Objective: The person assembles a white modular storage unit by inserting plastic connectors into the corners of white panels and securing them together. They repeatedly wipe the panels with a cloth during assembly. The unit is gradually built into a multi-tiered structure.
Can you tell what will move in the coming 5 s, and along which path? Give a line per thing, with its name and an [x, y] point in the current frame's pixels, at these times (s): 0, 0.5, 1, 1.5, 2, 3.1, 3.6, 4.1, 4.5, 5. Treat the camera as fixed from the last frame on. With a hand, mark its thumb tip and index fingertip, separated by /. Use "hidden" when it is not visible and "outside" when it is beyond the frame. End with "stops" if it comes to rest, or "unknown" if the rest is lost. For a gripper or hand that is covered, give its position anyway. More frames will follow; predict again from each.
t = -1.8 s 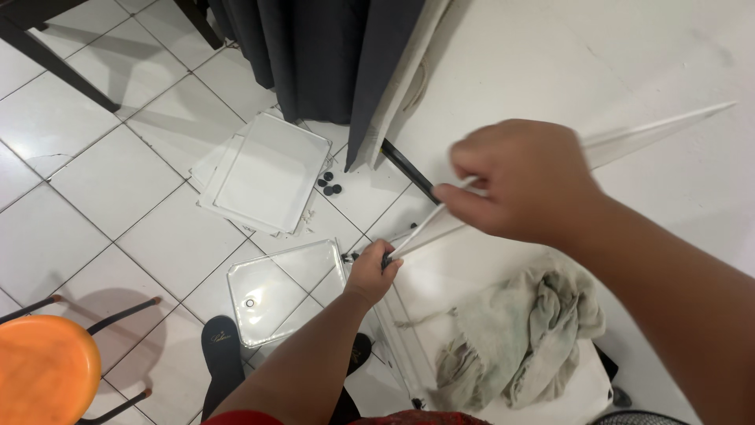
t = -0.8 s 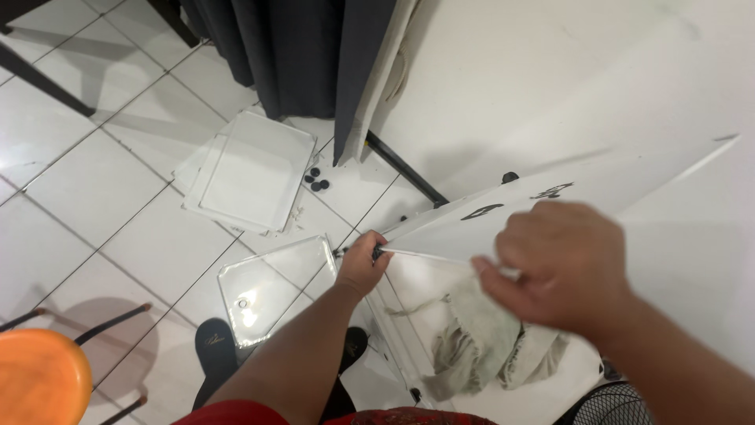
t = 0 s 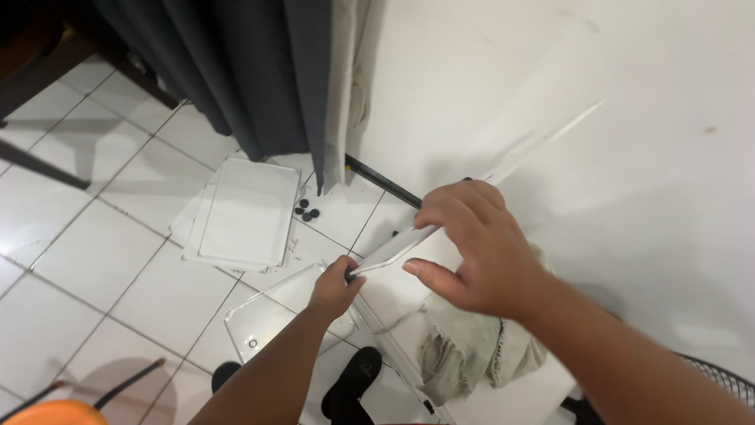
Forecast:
white panel with CAT print: [478, 191] [520, 178] [537, 171] [537, 171] [537, 171] [507, 200] [495, 205] [486, 198] [471, 195] [453, 198]
gray-green cloth: [478, 342] [501, 317] [430, 335] [357, 365] [351, 344] [341, 292] [347, 306] [353, 297] [347, 300] [331, 285]
left hand: [365, 280]/[355, 268] [353, 288]/[351, 267] [350, 293]/[350, 292] [335, 306]/[345, 309] [340, 322]/[332, 317] [368, 296]/[357, 273] [375, 277]/[355, 269] [378, 276]/[361, 261] [374, 280]/[364, 272] [375, 281]/[363, 273]
right hand: [423, 262]/[439, 232] [486, 320]/[492, 293] [443, 327]/[441, 293] [346, 382]/[347, 356] [352, 353]/[359, 332] [395, 301]/[388, 250] [402, 278]/[388, 264] [411, 306]/[402, 285] [387, 280]/[391, 266] [395, 257]/[407, 262]

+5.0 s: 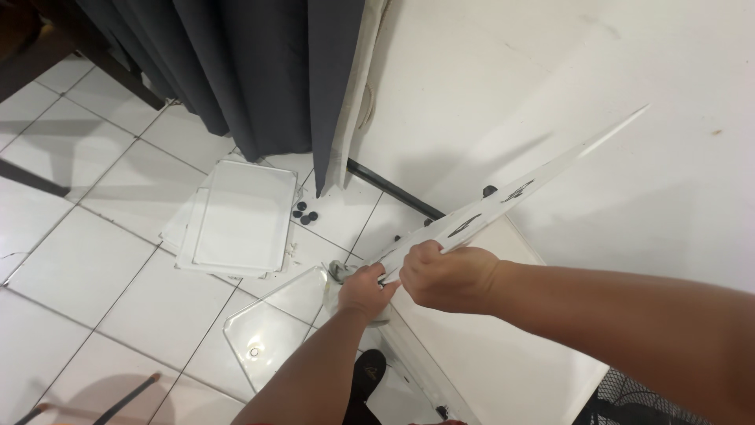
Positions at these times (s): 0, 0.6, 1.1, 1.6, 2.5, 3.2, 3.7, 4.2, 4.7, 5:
white modular storage unit: [495, 331] [495, 331] [495, 331] [495, 331] [495, 331] [495, 331] [495, 331] [495, 331] [564, 305] [565, 301]
white panel with CAT print: [495, 208] [502, 211] [540, 193] [543, 193] [460, 176] [434, 159] [434, 159] [434, 159] [428, 175] [425, 175]
gray-green cloth: [352, 289] [354, 290] [360, 283] [361, 293] [375, 311] [500, 395] outside outside outside outside
left hand: [396, 286]/[383, 277] [399, 287]/[387, 276] [390, 286]/[381, 280] [395, 281]/[382, 278] [384, 287]/[369, 270] [517, 366]/[513, 359] [520, 380]/[506, 377] [541, 399]/[542, 403] [552, 407]/[548, 408] [552, 407]/[548, 407]
right hand: [430, 267]/[445, 273] [441, 302]/[438, 279] [472, 264]/[515, 267] [495, 239]/[539, 242] [526, 296]/[556, 255] [498, 415]/[507, 386] outside [591, 418]/[578, 418] [572, 422]/[578, 417] [569, 422]/[580, 418]

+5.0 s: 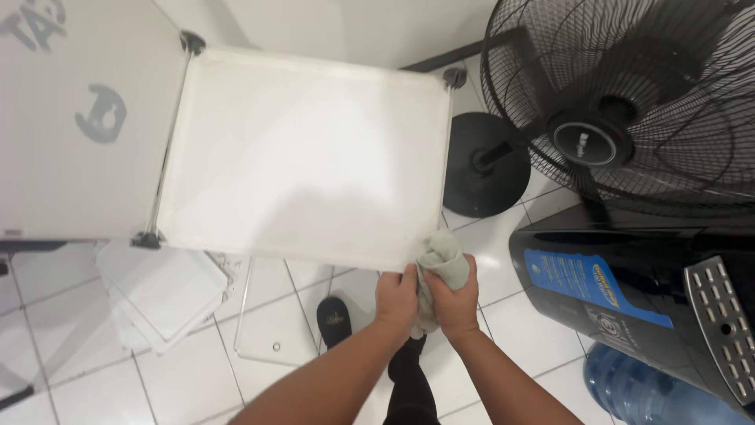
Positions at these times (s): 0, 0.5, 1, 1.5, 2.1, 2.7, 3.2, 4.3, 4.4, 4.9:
white modular storage unit: [307, 159] [300, 169] [315, 198] [289, 189] [276, 185] [295, 201] [290, 204] [252, 252] [242, 258] [227, 279]
white panel with CAT print: [71, 118] outside [47, 170] [52, 118] [8, 8] [19, 9] [64, 7] [63, 6] [52, 6] outside
gray-green cloth: [438, 272] [417, 288] [410, 321] [393, 336] [349, 335] [377, 349] [359, 352] [367, 361] [363, 368] [348, 384]
left hand: [410, 265]/[415, 263] [396, 269]/[408, 266] [262, 295]/[270, 281] [198, 254]/[207, 248] [213, 240]/[226, 239] [146, 225]/[130, 212] [126, 187]/[121, 196] [106, 193]/[87, 189] [98, 194]/[80, 192] [83, 212]/[62, 210]
right hand: [428, 271]/[445, 255] [414, 300]/[423, 266] [410, 313]/[429, 281] [393, 313]/[421, 294] [366, 317]/[397, 304] [379, 330]/[411, 310] [372, 335]/[410, 320] [400, 349]/[409, 339] [390, 354]/[403, 348] [376, 379]/[406, 387]

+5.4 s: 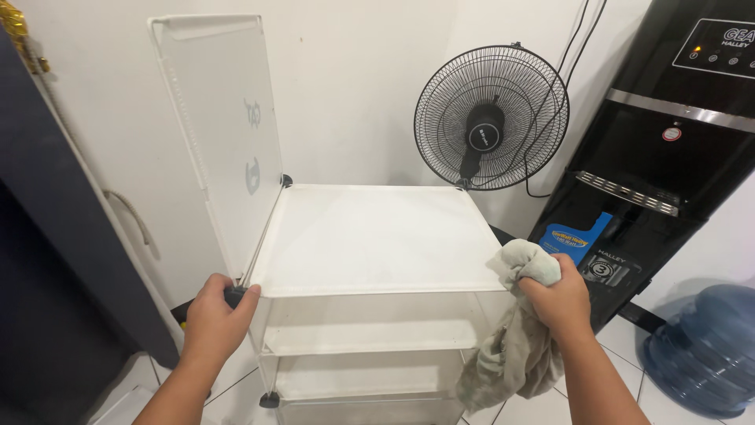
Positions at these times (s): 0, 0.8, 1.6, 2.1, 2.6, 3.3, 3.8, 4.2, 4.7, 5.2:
white modular storage unit: [372, 289] [379, 294] [367, 296] [392, 289] [402, 282] stops
white panel with CAT print: [226, 148] [239, 160] [198, 169] [256, 156] [296, 164] stops
gray-green cloth: [516, 331] [318, 404] [311, 377] [571, 312] [506, 366] [521, 360] [547, 392] [569, 343] [502, 354] [507, 374]
left hand: [257, 289]/[233, 290] [263, 293]/[240, 294] [235, 304]/[212, 304] [438, 302]/[448, 268] [496, 287]/[510, 259] [489, 282]/[511, 260] [484, 280]/[520, 260] [488, 285]/[519, 266] [489, 289]/[511, 270] [476, 280]/[511, 263]
right hand: [523, 278]/[543, 261] [312, 379]/[320, 336] [347, 338]/[341, 306] [568, 268]/[604, 249] [518, 295]/[524, 266] [529, 284]/[538, 268] [569, 309]/[568, 312] [611, 272]/[585, 261] [508, 292]/[524, 270] [507, 286]/[520, 266]

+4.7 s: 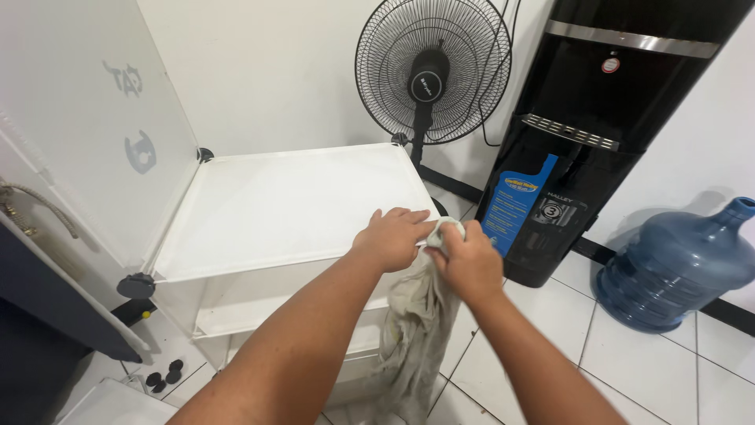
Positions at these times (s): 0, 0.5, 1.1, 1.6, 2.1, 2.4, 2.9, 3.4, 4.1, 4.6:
white modular storage unit: [301, 254] [301, 254] [301, 254] [301, 254] [297, 257] [292, 256] [275, 263] [237, 289] [244, 298] [271, 288]
white panel with CAT print: [94, 124] [94, 124] [94, 124] [94, 124] [120, 145] [96, 138] [134, 101] [65, 104] [152, 72] [170, 83]
gray-green cloth: [419, 313] [426, 331] [428, 319] [430, 322] [418, 309] [421, 322] [356, 398] outside [299, 378] [402, 311]
left hand: [409, 248]/[434, 227] [395, 240]/[433, 220] [393, 243]/[434, 217] [399, 240]/[431, 217] [402, 243]/[430, 224] [408, 242]/[425, 232] [329, 296]/[341, 296] [246, 324]/[261, 321] [148, 329]/[173, 313] [140, 338]/[146, 297]
right hand: [428, 250]/[443, 226] [431, 243]/[442, 222] [435, 238]/[442, 220] [429, 236]/[438, 226] [455, 212]/[452, 231] [437, 225]/[448, 230] [349, 319]/[364, 313] [231, 371]/[238, 365] [334, 282]/[318, 262] [377, 263]/[379, 242]

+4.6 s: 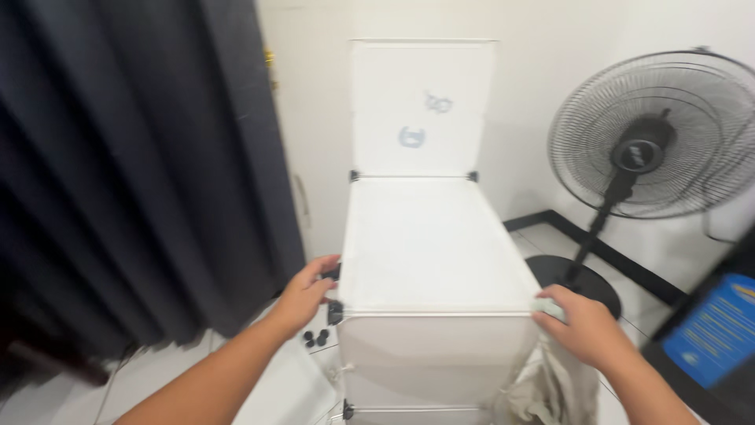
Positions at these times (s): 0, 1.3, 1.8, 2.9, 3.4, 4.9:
white modular storage unit: [431, 295] [438, 296] [425, 294] [413, 292] [432, 304] [447, 294]
white panel with CAT print: [421, 112] [541, 129] [530, 131] [529, 144] [537, 143] [529, 140]
gray-green cloth: [545, 378] outside outside outside outside outside
left hand: [329, 289]/[340, 260] [354, 270]/[318, 251] [392, 335]/[392, 309] [413, 360]/[421, 343] [484, 380]/[494, 364] [528, 394]/[527, 377]
right hand: [533, 316]/[540, 297] [436, 390]/[439, 353] [472, 390]/[468, 365] [400, 355]/[428, 352] [489, 373]/[509, 366] [531, 396]/[554, 382]

